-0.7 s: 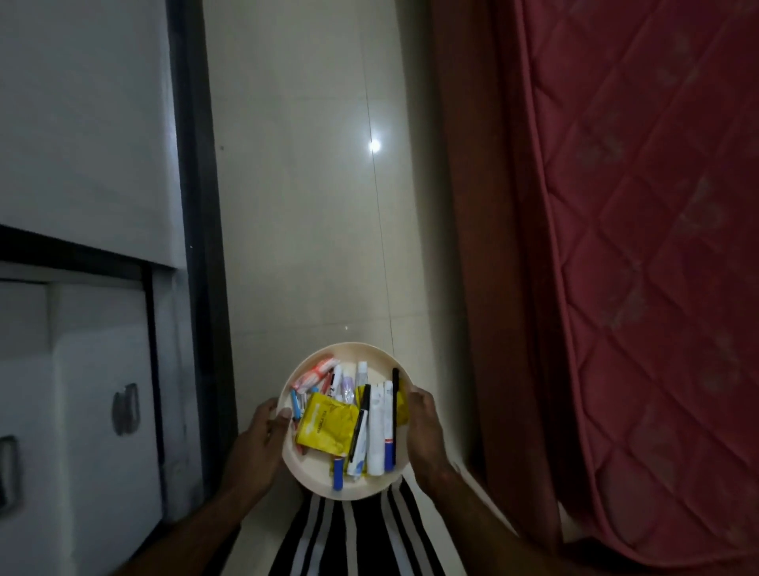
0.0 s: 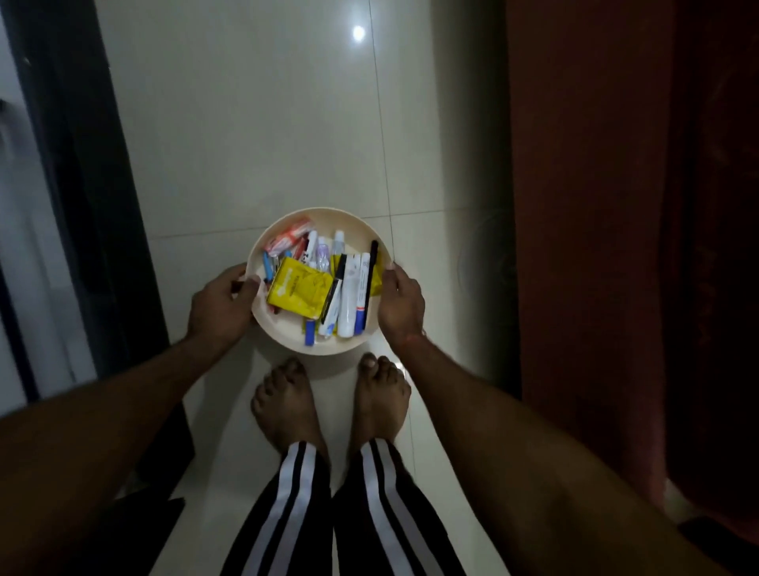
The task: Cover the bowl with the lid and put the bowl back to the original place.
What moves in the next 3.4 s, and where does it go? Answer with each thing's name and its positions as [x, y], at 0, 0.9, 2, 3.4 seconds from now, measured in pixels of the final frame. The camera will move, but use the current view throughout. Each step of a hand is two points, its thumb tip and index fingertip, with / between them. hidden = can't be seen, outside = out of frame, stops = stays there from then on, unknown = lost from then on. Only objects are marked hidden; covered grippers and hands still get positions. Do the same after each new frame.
beige bowl with pens and packets: [319, 280] [329, 276] [329, 279] [416, 286]
translucent round plastic lid: [492, 264] [489, 243] [328, 274] [418, 283]
left hand: [254, 277]/[252, 266] [255, 274]/[257, 270] [261, 292]/[256, 292] [323, 246]/[322, 241]
right hand: [390, 265]/[375, 276] [447, 270]/[455, 266] [396, 269]/[401, 252] [444, 329]/[432, 327]

